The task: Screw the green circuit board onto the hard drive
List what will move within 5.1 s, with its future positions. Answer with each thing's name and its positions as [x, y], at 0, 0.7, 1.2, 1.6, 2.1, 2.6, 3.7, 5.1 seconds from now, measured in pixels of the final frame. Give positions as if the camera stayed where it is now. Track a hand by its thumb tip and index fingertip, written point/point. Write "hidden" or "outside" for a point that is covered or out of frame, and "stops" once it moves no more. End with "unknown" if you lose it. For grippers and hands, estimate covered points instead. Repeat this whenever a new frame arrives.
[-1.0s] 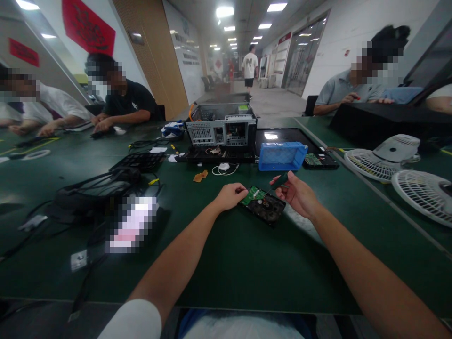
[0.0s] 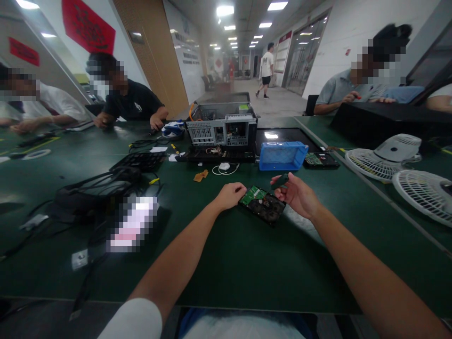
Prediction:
green-handled screwdriver: [278, 184] [277, 184] [278, 183] [278, 183] [279, 183] [274, 193] [277, 187] [277, 185]
right hand: [288, 173]/[276, 178] [290, 174]/[278, 175] [290, 173]/[279, 175] [290, 173]/[279, 174] [290, 173]/[281, 175] [278, 184]/[269, 181] [286, 178]/[278, 180] [287, 177]/[278, 176]

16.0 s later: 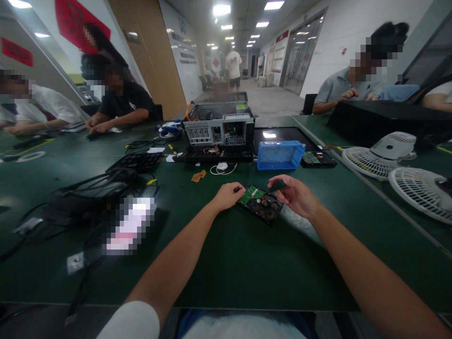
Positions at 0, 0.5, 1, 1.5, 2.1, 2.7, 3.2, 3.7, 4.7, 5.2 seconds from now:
green-handled screwdriver: [275, 188] [274, 184] [272, 188] [273, 189] [273, 188] [277, 181] [279, 182] [279, 183] [277, 179] [276, 178]
right hand: [283, 178]/[273, 180] [283, 175]/[274, 180] [278, 183]/[276, 181] [280, 180]/[272, 183] [280, 180]/[273, 180] [273, 184]/[272, 177] [271, 184]/[275, 174] [273, 185]/[278, 169] [275, 182]/[287, 161] [277, 181]/[285, 161]

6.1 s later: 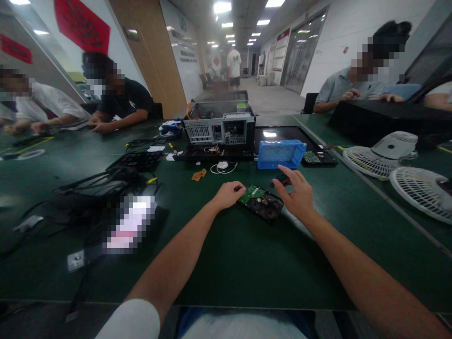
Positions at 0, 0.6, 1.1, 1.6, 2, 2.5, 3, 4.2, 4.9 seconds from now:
right hand: [278, 182]/[279, 165] [277, 182]/[282, 165] [279, 181]/[282, 164] [278, 181]/[286, 164] [278, 181]/[288, 167] [278, 181]/[289, 169] [278, 181]/[288, 170] [283, 179]/[289, 173] [282, 181]/[286, 169]

